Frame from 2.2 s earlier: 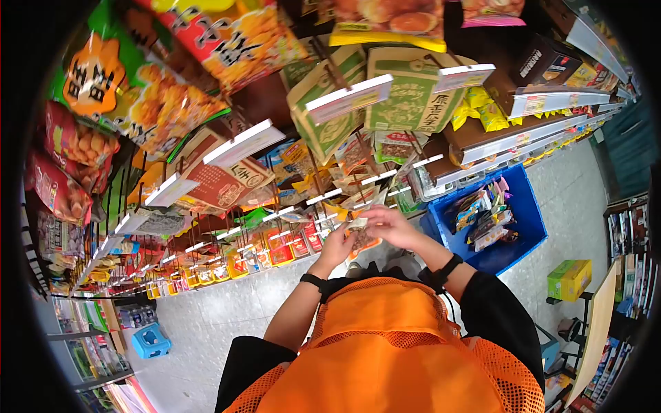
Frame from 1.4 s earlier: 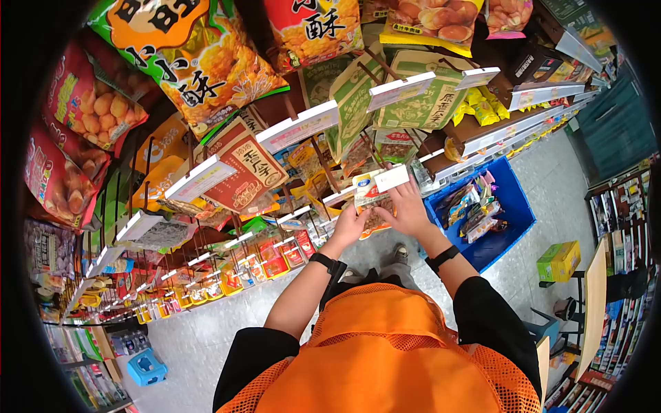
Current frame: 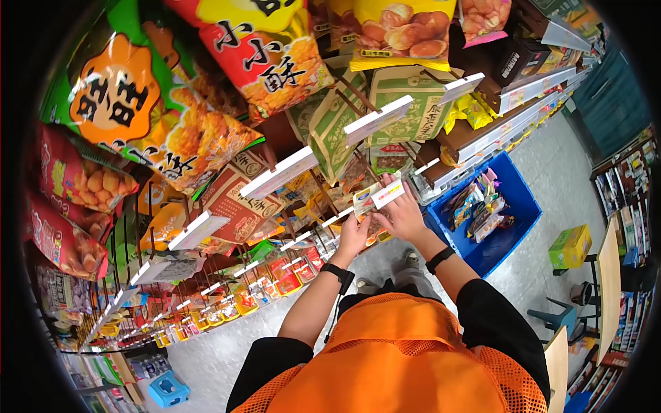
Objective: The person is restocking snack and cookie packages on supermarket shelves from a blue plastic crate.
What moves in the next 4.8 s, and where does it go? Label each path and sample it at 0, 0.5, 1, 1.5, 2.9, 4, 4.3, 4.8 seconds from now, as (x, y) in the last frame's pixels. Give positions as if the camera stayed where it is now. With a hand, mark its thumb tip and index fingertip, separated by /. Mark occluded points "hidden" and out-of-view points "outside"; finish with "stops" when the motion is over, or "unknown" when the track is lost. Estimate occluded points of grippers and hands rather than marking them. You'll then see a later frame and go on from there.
clear snack packet with pale green top: (369, 205) (363, 169) (373, 186) stops
blue snack packet: (466, 204) (466, 204) (466, 204) (455, 202) (321, 306) (303, 264) (307, 229) (303, 243)
white hinged price tag: (388, 193) (368, 178) hidden hidden hidden hidden hidden (382, 216)
white hinged price tag: (324, 226) (324, 226) (324, 226) (324, 226) (324, 226) (319, 245) (314, 240) (288, 279)
left hand: (369, 215)/(365, 207) (329, 191)/(327, 185) (293, 225)/(289, 222) (345, 306)/(340, 298) (327, 291)/(324, 288) (322, 247)/(323, 246) (310, 235)/(313, 238) (274, 221)/(272, 221)
right hand: (378, 212)/(380, 184) (364, 200)/(362, 163) (428, 222)/(430, 216) (432, 228)/(433, 216) (341, 260)/(333, 240) (332, 253)/(326, 226) (329, 253)/(325, 227) (399, 236)/(403, 233)

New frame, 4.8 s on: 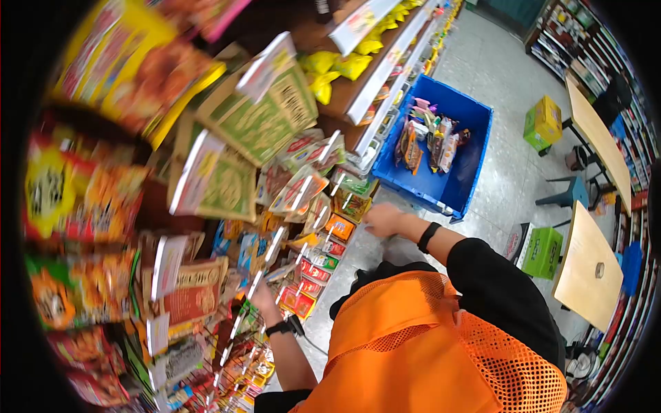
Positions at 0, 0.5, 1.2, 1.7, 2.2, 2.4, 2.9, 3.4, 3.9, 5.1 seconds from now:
orange peanut packet: (410, 148) (410, 148) (416, 153) (412, 177) (339, 323) (320, 349) (310, 358) (301, 342) (288, 330) (252, 288)
white hinged price tag: (257, 367) (257, 367) (257, 367) (257, 367) (257, 367) (257, 367) (257, 367) (282, 332) (289, 306) (268, 292)
left hand: (259, 276)/(258, 277) (342, 316)/(332, 310) (347, 298)/(335, 290) (398, 231)/(377, 208) (349, 300)/(340, 296) (343, 322)/(338, 320) (326, 341)/(331, 340) (314, 323)/(316, 320) (303, 312)/(305, 308) (253, 302)/(255, 301)
right hand: (371, 227)/(374, 221) (394, 189)/(392, 178) (409, 172)/(409, 171) (433, 222)/(407, 214) (382, 305)/(345, 310) (359, 334)/(322, 331) (320, 291)/(304, 287) (318, 297)/(302, 293) (306, 310)/(289, 302) (322, 276)/(315, 271)

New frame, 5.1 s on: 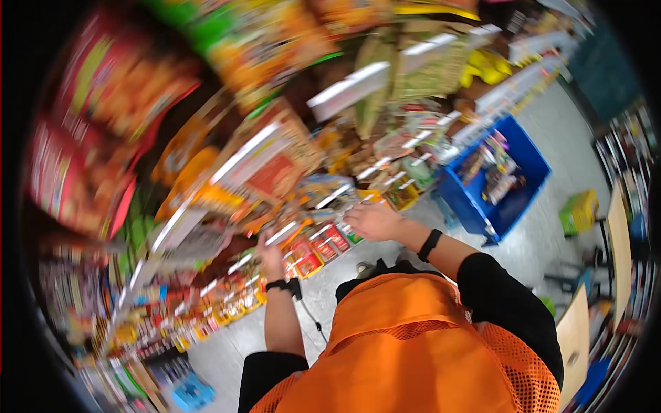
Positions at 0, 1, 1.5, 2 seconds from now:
orange peanut packet: (273, 219) hidden hidden (264, 272)
red-edged snack packet: hidden (449, 164) (457, 182) (404, 232)
left hand: (262, 238)/(263, 237) (343, 287)/(339, 284) (391, 262)/(381, 251) (398, 255)/(388, 225)
right hand: (352, 230)/(347, 222) (436, 182)/(439, 174) (467, 176)/(464, 175) (428, 257)/(404, 235)

